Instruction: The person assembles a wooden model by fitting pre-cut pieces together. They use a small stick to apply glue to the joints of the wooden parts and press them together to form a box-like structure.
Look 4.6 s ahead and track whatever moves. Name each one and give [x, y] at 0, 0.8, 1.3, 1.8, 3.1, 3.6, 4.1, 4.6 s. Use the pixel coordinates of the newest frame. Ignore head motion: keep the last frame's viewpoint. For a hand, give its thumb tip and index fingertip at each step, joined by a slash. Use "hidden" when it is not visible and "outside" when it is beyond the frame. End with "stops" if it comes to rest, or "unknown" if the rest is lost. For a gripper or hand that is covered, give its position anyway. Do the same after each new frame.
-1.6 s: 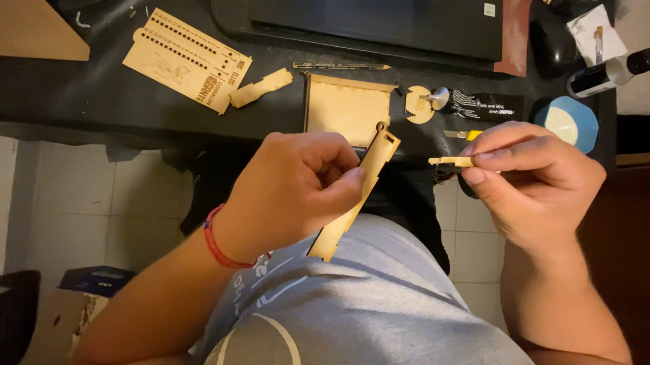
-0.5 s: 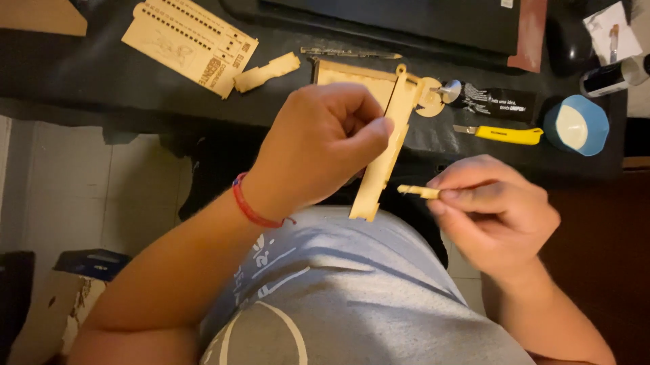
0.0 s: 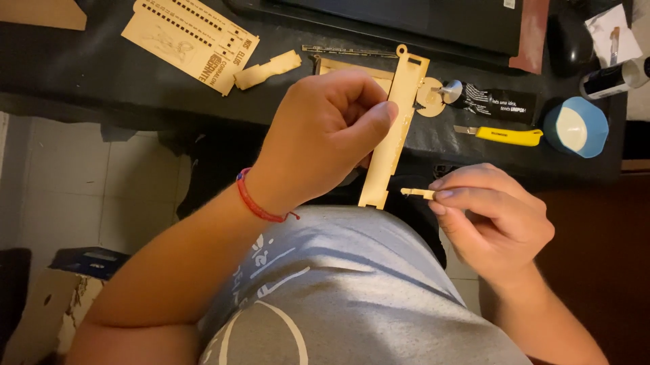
long wooden strip with a ring tab: [393, 132] [390, 138] [384, 138] [346, 114] [342, 112] [381, 56] [403, 54] [413, 82]
small wooden glue stick: [419, 193] [426, 192] [425, 194] [473, 113] [492, 81] [484, 165] [455, 154] [438, 165]
left hand: [391, 106]/[375, 135] [388, 113]/[370, 141] [381, 114]/[363, 141] [345, 87]/[342, 107] [335, 88]/[335, 111] [364, 40]/[356, 67] [386, 37]/[376, 61] [403, 58]/[395, 83]
right hand: [433, 197]/[439, 202] [440, 197]/[449, 199] [439, 198]/[446, 200] [484, 122]/[481, 126] [500, 91]/[509, 102] [485, 172]/[509, 182] [462, 162]/[477, 174] [457, 164]/[468, 173]

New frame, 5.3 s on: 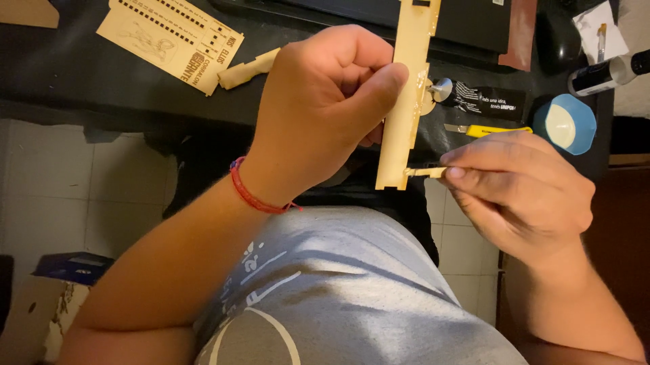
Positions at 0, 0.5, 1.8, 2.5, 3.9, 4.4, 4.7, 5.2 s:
long wooden strip with a ring tab: [406, 91] [407, 91] [430, 125] [434, 134] [351, 58] [424, 73] [430, 97] [400, 131]
small wooden glue stick: [427, 172] [420, 191] [434, 180] [430, 195] [439, 123] stops
left hand: [397, 71]/[389, 93] [399, 68]/[387, 91] [419, 98]/[432, 106] [422, 110]/[437, 113] [343, 63]/[324, 32] [405, 126]/[419, 89] [441, 191]/[420, 100] [408, 218]/[406, 137]
right hand: [447, 173]/[454, 183] [437, 191]/[446, 199] [442, 182]/[457, 184] [448, 199]/[455, 202] [459, 131]/[452, 128] [397, 202]/[384, 204] [452, 151]/[448, 125] [451, 122]/[423, 136]

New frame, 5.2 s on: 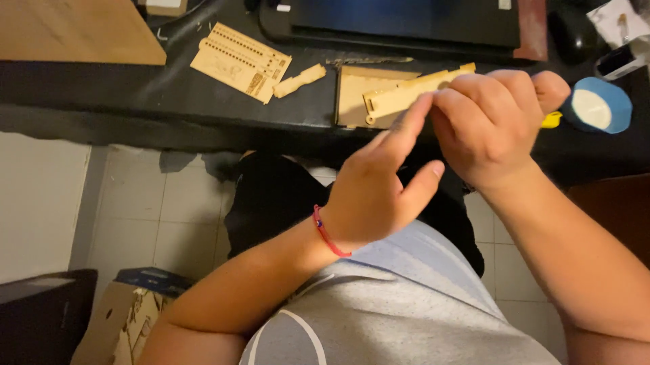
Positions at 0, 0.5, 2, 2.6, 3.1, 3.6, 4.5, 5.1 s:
long wooden strip with a ring tab: [418, 93] [377, 144] [374, 134] [372, 130] [373, 124] stops
partly assembled wooden box: [361, 93] [361, 93] [370, 91] [370, 91] [372, 92] [374, 90] [376, 91] [370, 93]
left hand: [434, 168]/[424, 96] [336, 148]/[339, 118] [347, 138]/[342, 100] [347, 134]/[341, 101] [343, 118]/[342, 102] [342, 116]/[342, 102] [341, 114]/[342, 106] [335, 117]/[338, 104]
right hand: [460, 80]/[439, 97] [380, 146]/[391, 160] [386, 130]/[379, 141] [381, 120]/[378, 129] [378, 114]/[379, 122] [386, 124]/[389, 114] [409, 123]/[412, 121] [368, 166]/[356, 138]

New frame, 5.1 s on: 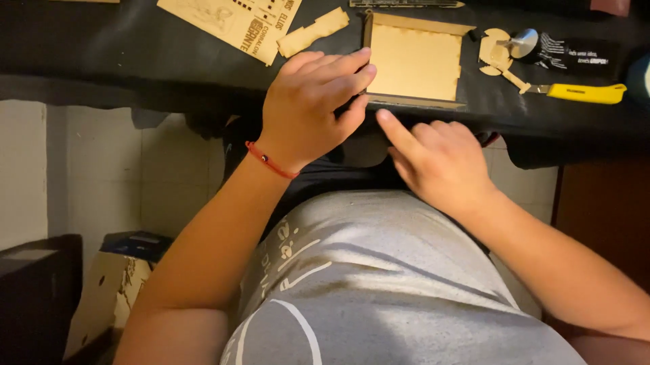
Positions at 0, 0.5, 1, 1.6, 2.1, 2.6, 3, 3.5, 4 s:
long wooden strip with a ring tab: [413, 102] [413, 102] [424, 99] [438, 102] [461, 60] [469, 73] [470, 78] [469, 83] [484, 82]
partly assembled wooden box: [414, 61] [414, 59] [426, 55] [448, 62] outside [464, 14] [466, 20] [461, 33] [460, 49]
left hand: [362, 90]/[370, 75] [360, 89]/[368, 76] [383, 93]/[378, 69] [407, 103]/[482, 8] [465, 85]/outside [475, 96]/outside [455, 103]/outside [454, 99]/outside [404, 26]/outside
right hand: [393, 148]/[384, 115] [403, 157]/[390, 128] [486, 134]/[501, 105] [497, 149]/[515, 119] [504, 135]/[507, 116] [468, 105]/[481, 50] [463, 93]/[469, 56] [448, 98]/[466, 83] [468, 99]/[465, 85]

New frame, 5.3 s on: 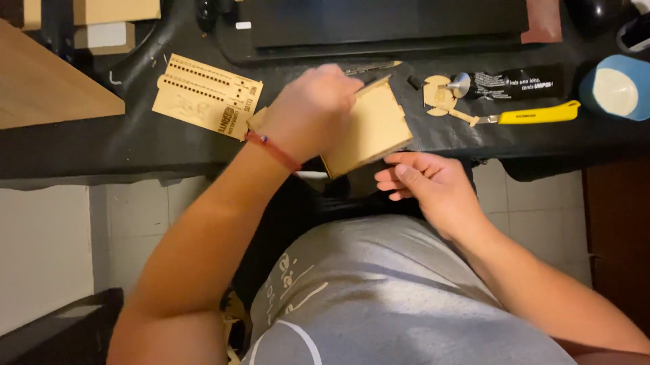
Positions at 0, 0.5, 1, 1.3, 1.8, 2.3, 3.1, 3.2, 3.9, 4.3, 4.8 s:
long wooden strip with a ring tab: [373, 160] [359, 152] [359, 152] [357, 150] [353, 151] [346, 152] [386, 146] stops
small wooden glue stick: [464, 117] [464, 117] [464, 117] [464, 117] [464, 117] [464, 117] [464, 117] [464, 117] [457, 102] [449, 101] [467, 88]
partly assembled wooden box: [368, 127] [363, 117] [367, 118] [353, 114] [345, 120] [341, 119] [360, 112] stops
short notched wooden piece: [257, 120] [257, 120] [257, 120] [257, 120] [257, 120] [257, 120] [281, 98] [279, 94] [313, 104] [333, 110] [333, 116]
left hand: [337, 104]/[339, 112] [356, 91]/[342, 97] [342, 90]/[350, 97] [307, 85]/[304, 49] [327, 154]/[300, 152] [327, 151]/[302, 153] [270, 106]/[262, 120] [261, 100]/[256, 117] [302, 121]/[299, 119] [320, 127]/[321, 123] [318, 137]/[321, 131]
right hand: [398, 167]/[385, 161] [372, 145]/[368, 143] [371, 145]/[375, 147] [363, 159]/[379, 120] [337, 92]/[326, 85] [343, 83]/[330, 86] [522, 106]/[521, 85] [501, 130]/[506, 115] [472, 113]/[470, 110] [462, 115]/[465, 116] [487, 98]/[477, 109]

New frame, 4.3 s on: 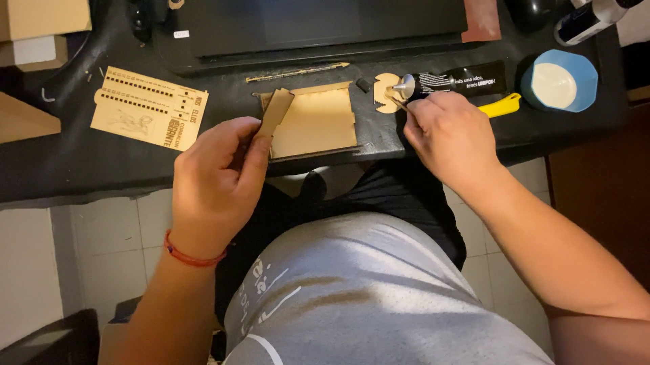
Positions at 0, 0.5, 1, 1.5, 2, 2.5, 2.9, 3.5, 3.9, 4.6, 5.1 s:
small wooden glue stick: [399, 102] [413, 90] [496, 20] [500, 60] [498, 69] [443, 92] [518, 100] [498, 146] [436, 144] [441, 136] [430, 151]
short notched wooden piece: [272, 120] [278, 125] [342, 99] [377, 92] [405, 119] [392, 130] [403, 143] [393, 144] [398, 143] [405, 143] [408, 145]
left hand: [261, 138]/[263, 133] [261, 148]/[265, 141] [325, 133]/[333, 130] [347, 146]/[343, 156] [370, 155]/[384, 137] [377, 155]/[387, 173] [382, 157]/[394, 148] [378, 173]/[382, 119] [379, 173]/[385, 138] [378, 178]/[385, 143] [370, 183]/[387, 145]
right hand: [412, 115]/[416, 116] [432, 98]/[423, 110] [506, 39]/[500, 49] [517, 81]/[528, 79] [504, 96]/[505, 111] [463, 114]/[467, 115] [526, 128]/[519, 140] [508, 152]/[513, 135] [476, 142]/[466, 146] [481, 135]/[464, 140] [472, 144]/[455, 152]

